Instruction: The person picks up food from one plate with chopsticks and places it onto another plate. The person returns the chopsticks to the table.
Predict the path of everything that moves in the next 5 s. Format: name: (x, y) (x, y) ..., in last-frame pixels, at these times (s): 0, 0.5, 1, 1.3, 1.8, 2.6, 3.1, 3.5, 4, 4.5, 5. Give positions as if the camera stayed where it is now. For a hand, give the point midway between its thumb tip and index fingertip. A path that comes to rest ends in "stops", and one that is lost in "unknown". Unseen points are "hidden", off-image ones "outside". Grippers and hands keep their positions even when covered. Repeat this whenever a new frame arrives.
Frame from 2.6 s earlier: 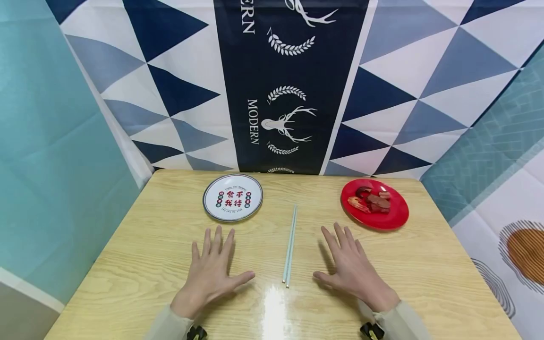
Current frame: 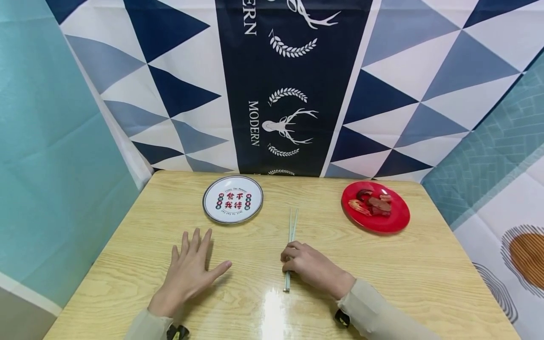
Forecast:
pair of pale green chopsticks: (290, 250) (289, 251) (285, 253) (286, 241) (308, 236) (322, 243) (327, 240) stops
right hand: (294, 269) (291, 269) (285, 263) (288, 248) (314, 228) (328, 232) (335, 228) (328, 233) (330, 238) stops

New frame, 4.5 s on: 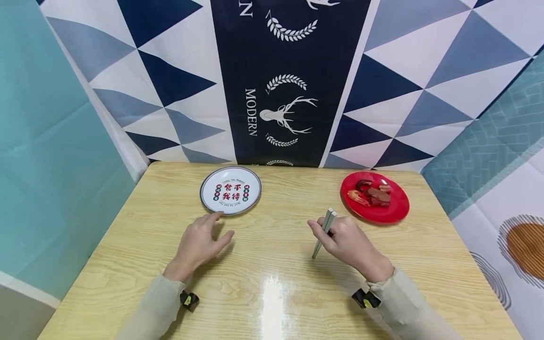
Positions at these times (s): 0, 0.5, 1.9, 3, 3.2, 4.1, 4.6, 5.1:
pair of pale green chopsticks: (322, 233) (322, 232) (325, 235) (352, 214) (364, 206) (420, 188) (430, 188) (431, 190)
left hand: (236, 222) (215, 199) (218, 204) stops
right hand: (328, 233) (327, 233) (323, 242) (349, 214) (365, 206) (421, 181) (431, 181) (431, 181)

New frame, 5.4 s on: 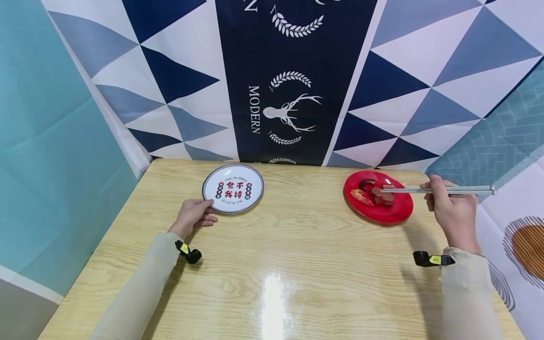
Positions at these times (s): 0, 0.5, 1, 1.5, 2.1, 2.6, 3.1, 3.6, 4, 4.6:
pair of pale green chopsticks: (434, 191) (430, 194) (420, 196) (418, 194) (423, 194) (426, 193) (428, 192) (425, 195) (420, 195) (417, 196)
right hand: (437, 183) (442, 183) (434, 186) (428, 185) (433, 187) (431, 188) (433, 189) (431, 190) (423, 190) (419, 193)

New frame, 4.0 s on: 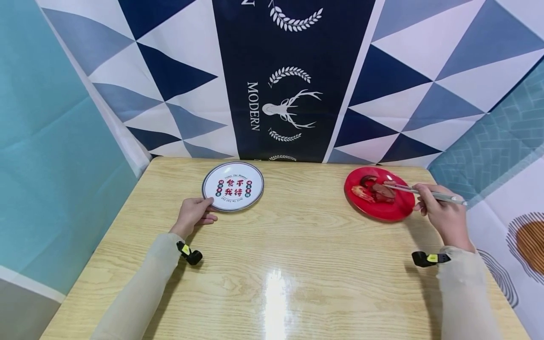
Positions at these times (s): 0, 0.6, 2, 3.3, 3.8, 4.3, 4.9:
pair of pale green chopsticks: (422, 192) (419, 193) (417, 189) (374, 188) (353, 184) (341, 180) (324, 176)
small piece of pork belly: (390, 184) (388, 183) (374, 181) (327, 192) (308, 192) (299, 191) (286, 190)
right hand: (425, 187) (421, 190) (425, 184) (381, 181) (359, 179) (346, 173) (330, 171)

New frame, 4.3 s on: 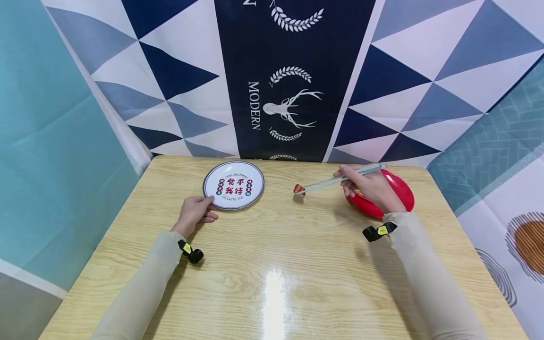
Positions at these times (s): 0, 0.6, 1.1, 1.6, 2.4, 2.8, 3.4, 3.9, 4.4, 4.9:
pair of pale green chopsticks: (341, 179) (324, 175) (312, 174) (306, 173) (296, 175) (291, 175) (285, 176) (284, 180) (280, 182) (277, 183)
small piece of pork belly: (299, 190) (286, 189) (274, 187) (269, 185) (260, 183) (257, 182) (253, 184) (251, 187) stops
right hand: (346, 173) (330, 170) (316, 168) (310, 168) (301, 170) (297, 170) (290, 173) (287, 177) (283, 179) (282, 179)

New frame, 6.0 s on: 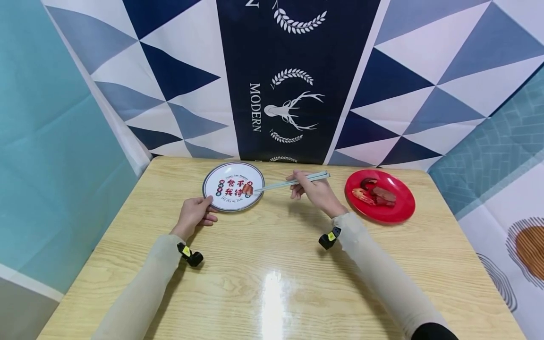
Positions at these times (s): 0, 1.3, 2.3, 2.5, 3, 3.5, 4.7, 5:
pair of pale green chopsticks: (291, 183) (356, 183) (403, 186) (414, 186) (432, 189) (428, 191) (416, 186) (408, 184)
right hand: (299, 176) (362, 177) (411, 180) (421, 179) (443, 181) (437, 186) (421, 181) (413, 179)

